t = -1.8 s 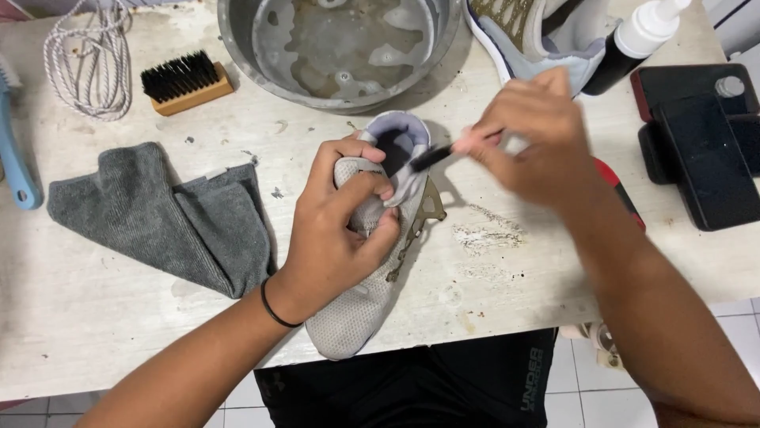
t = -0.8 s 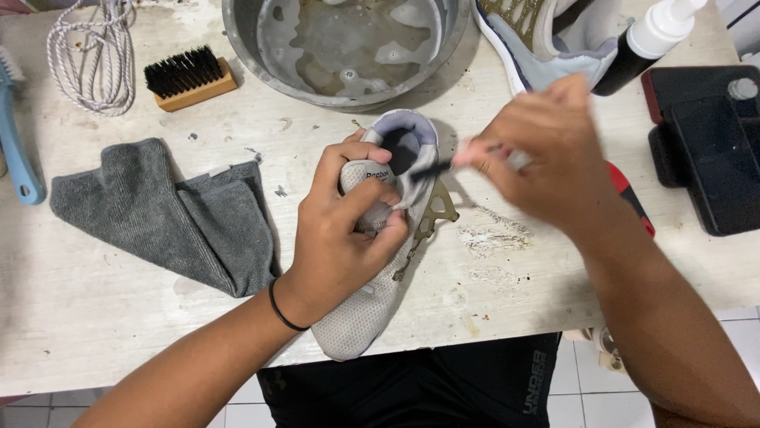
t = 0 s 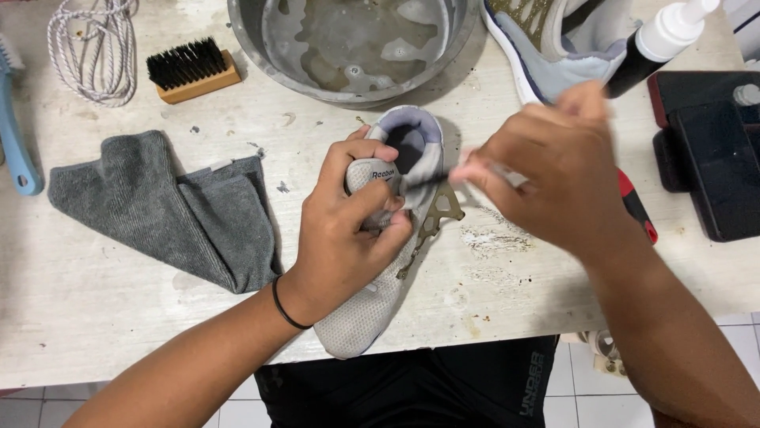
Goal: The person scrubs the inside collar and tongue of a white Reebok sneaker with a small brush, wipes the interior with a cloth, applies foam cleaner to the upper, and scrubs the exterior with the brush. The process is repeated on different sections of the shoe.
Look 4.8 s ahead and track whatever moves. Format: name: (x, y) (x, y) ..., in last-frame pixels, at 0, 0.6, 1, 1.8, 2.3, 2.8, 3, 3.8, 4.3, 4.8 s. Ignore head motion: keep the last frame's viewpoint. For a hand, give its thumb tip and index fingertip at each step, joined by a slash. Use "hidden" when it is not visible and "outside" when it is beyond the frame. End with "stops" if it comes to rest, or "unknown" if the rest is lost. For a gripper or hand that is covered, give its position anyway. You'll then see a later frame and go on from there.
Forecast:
small thin black brush: (458, 174) (475, 159) (457, 182) (472, 145) (449, 171) (452, 171) (455, 167) (475, 142) (473, 145) (457, 173)
left hand: (396, 203)/(390, 216) (395, 197)/(387, 209) (398, 194)/(391, 213) (404, 190)/(394, 214) (402, 192)/(390, 209) (398, 194)/(391, 211) (400, 196)/(395, 204) (405, 194)/(406, 198) stops
right hand: (444, 169)/(492, 172) (458, 157)/(494, 169) (440, 188)/(484, 174) (451, 138)/(486, 145) (427, 165)/(464, 173) (434, 166)/(457, 178) (423, 178)/(460, 158) (453, 148)/(494, 81) (453, 156)/(483, 115) (438, 190)/(455, 130)

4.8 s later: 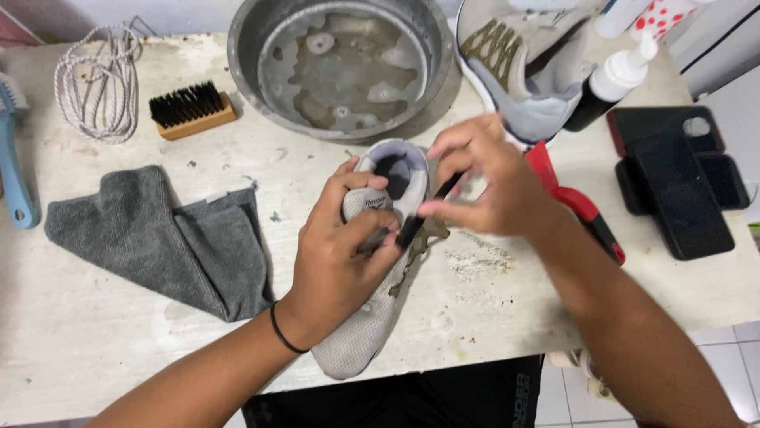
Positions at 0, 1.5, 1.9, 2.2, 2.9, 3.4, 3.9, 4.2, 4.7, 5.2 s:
small thin black brush: (436, 202) (456, 164) (454, 171) (464, 154) (462, 163) (463, 165) (447, 189) (455, 167) (462, 156) (444, 182)
right hand: (419, 218)/(432, 164) (437, 175)/(466, 115) (444, 162)/(463, 126) (441, 160)/(471, 125) (431, 164)/(458, 137) (443, 173)/(470, 156) (429, 198)/(448, 151) (438, 168)/(463, 120) (445, 158)/(475, 114) (428, 192)/(450, 145)

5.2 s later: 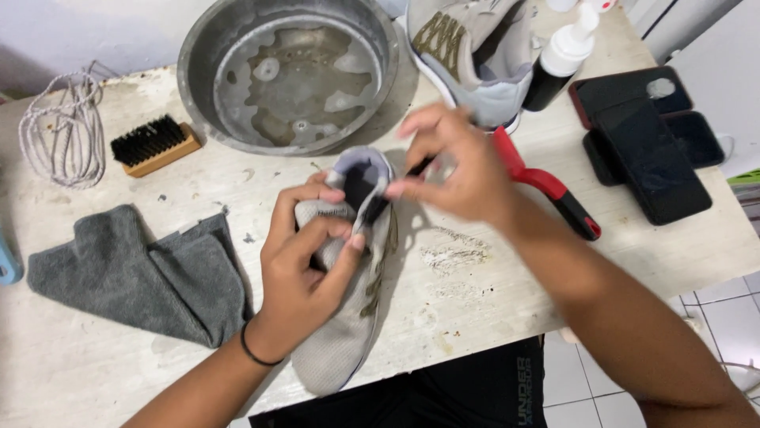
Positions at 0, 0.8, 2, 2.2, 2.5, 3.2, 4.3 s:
white Reebok sneaker: (347, 270) (355, 271) (362, 266) (363, 266) (363, 265) (365, 265) (359, 262)
small thin black brush: (404, 182) (414, 205) (411, 214) (405, 221) (404, 210) (408, 209) (440, 184)
left hand: (355, 233)/(357, 236) (365, 246)/(359, 242) (368, 237)/(358, 226) (376, 239)/(357, 225) (368, 238)/(361, 224) (376, 237)/(362, 225) (265, 323)/(188, 262)
right hand: (390, 194)/(404, 144) (400, 222)/(426, 175) (388, 224)/(408, 177) (383, 230)/(396, 200) (378, 223)/(389, 175) (380, 236)/(367, 184) (430, 183)/(436, 169)

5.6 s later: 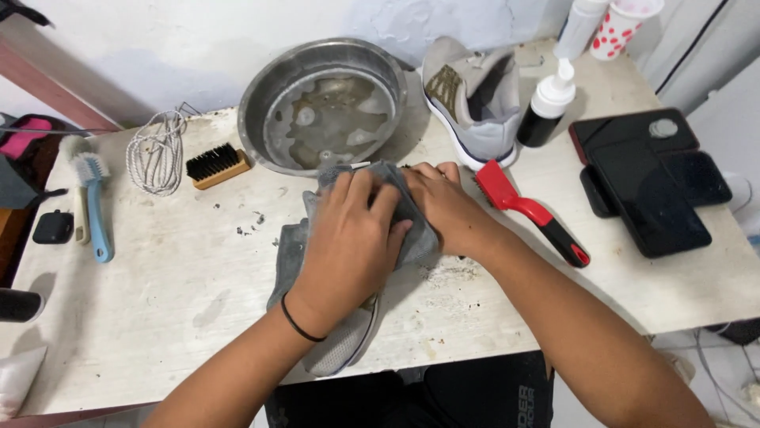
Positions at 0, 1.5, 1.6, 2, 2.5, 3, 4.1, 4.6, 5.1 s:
white Reebok sneaker: (360, 283) (342, 280) (346, 278) (343, 273) (341, 279) (330, 267) (310, 238) (313, 253) (320, 256)
gray microfiber cloth: (350, 232) (333, 242) (332, 240) (324, 244) (328, 245) (56, 265) (145, 287) stops
left hand: (405, 228)/(391, 202) (397, 229)/(380, 213) (398, 232)/(381, 215) (396, 228)/(378, 222) (384, 223)/(369, 228) (65, 275)/outside (322, 262)/(314, 155) (311, 285)/(291, 164) (303, 270)/(294, 166)
right hand: (390, 228)/(389, 194) (414, 237)/(387, 185) (405, 232)/(389, 186) (417, 229)/(392, 188) (395, 231)/(385, 192) (387, 236)/(384, 187) (380, 258)/(374, 165) (399, 300)/(384, 183) (410, 285)/(406, 177)

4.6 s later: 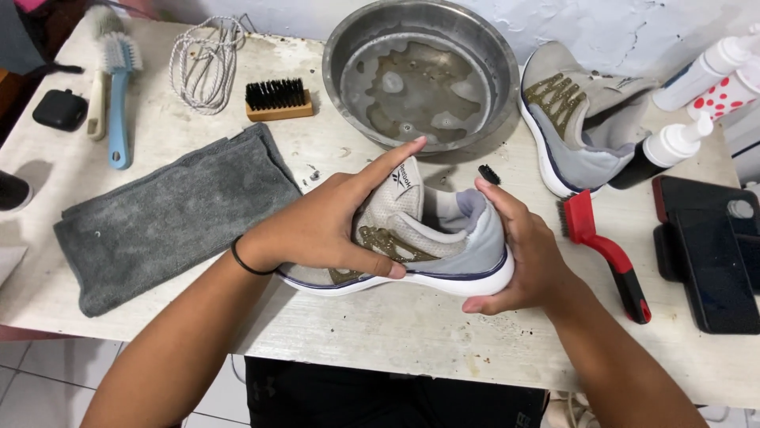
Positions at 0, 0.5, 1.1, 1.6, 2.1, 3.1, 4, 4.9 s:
white Reebok sneaker: (404, 240) (420, 247) (406, 309) (389, 299) (372, 287) (378, 299) (386, 315) (381, 302)
black foam bottle with white pump: (659, 152) (659, 152) (659, 152) (659, 152) (659, 152) (707, 172) (482, 267) (667, 157)
left hand: (405, 278)/(426, 135) (417, 263)/(424, 138) (360, 200)/(452, 207) (407, 247)/(471, 185) (392, 218)/(436, 200) (399, 229)/(440, 224) (423, 247)/(457, 238) (408, 239)/(448, 232)
right hand: (465, 312)/(486, 184) (500, 304)/(520, 186) (509, 287)/(470, 212) (482, 269)/(449, 202) (602, 178)/(609, 173) (653, 181)/(722, 152) (473, 286)/(448, 245) (638, 152)/(711, 122)

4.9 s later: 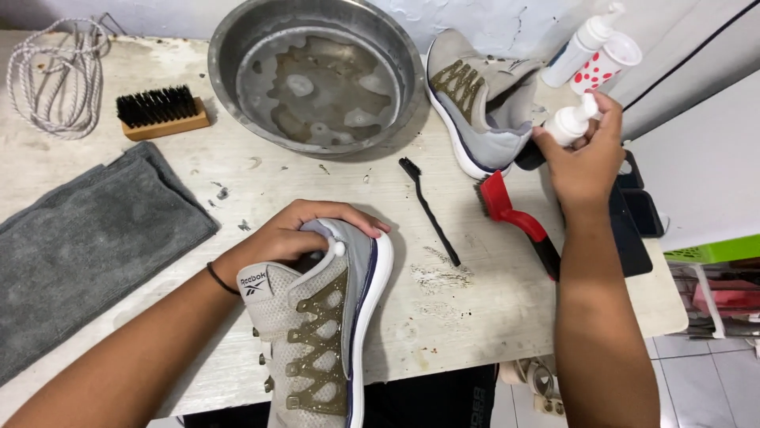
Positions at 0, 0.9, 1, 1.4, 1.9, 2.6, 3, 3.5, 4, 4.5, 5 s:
white Reebok sneaker: (316, 323) (309, 326) (305, 329) (310, 320) (304, 318) (305, 325) (309, 339) (309, 343) (314, 346) (309, 346) (307, 348)
small thin black brush: (429, 212) (439, 129) (404, 111) (346, 91) (355, 104) (373, 129) (390, 235) (387, 245) (383, 247) (377, 268) (370, 273)
left hand: (334, 250)/(373, 235) (332, 248)/(371, 229) (330, 250)/(371, 231) (334, 249)/(373, 231) (334, 249)/(372, 234) (338, 257)/(372, 243) (352, 278)/(385, 272) (349, 292)/(374, 287) (355, 292)/(384, 282) (354, 300)/(379, 290) (350, 295)/(374, 288)
right hand: (535, 129)/(587, 95) (443, 132)/(445, 122) (408, 116)/(412, 102) (360, 97)/(359, 95) (401, 78)/(400, 83) (365, 138)/(372, 124) (382, 243)/(398, 229) (374, 256)/(396, 239) (365, 259)/(392, 241) (364, 275)/(377, 260) (349, 284)/(379, 265)

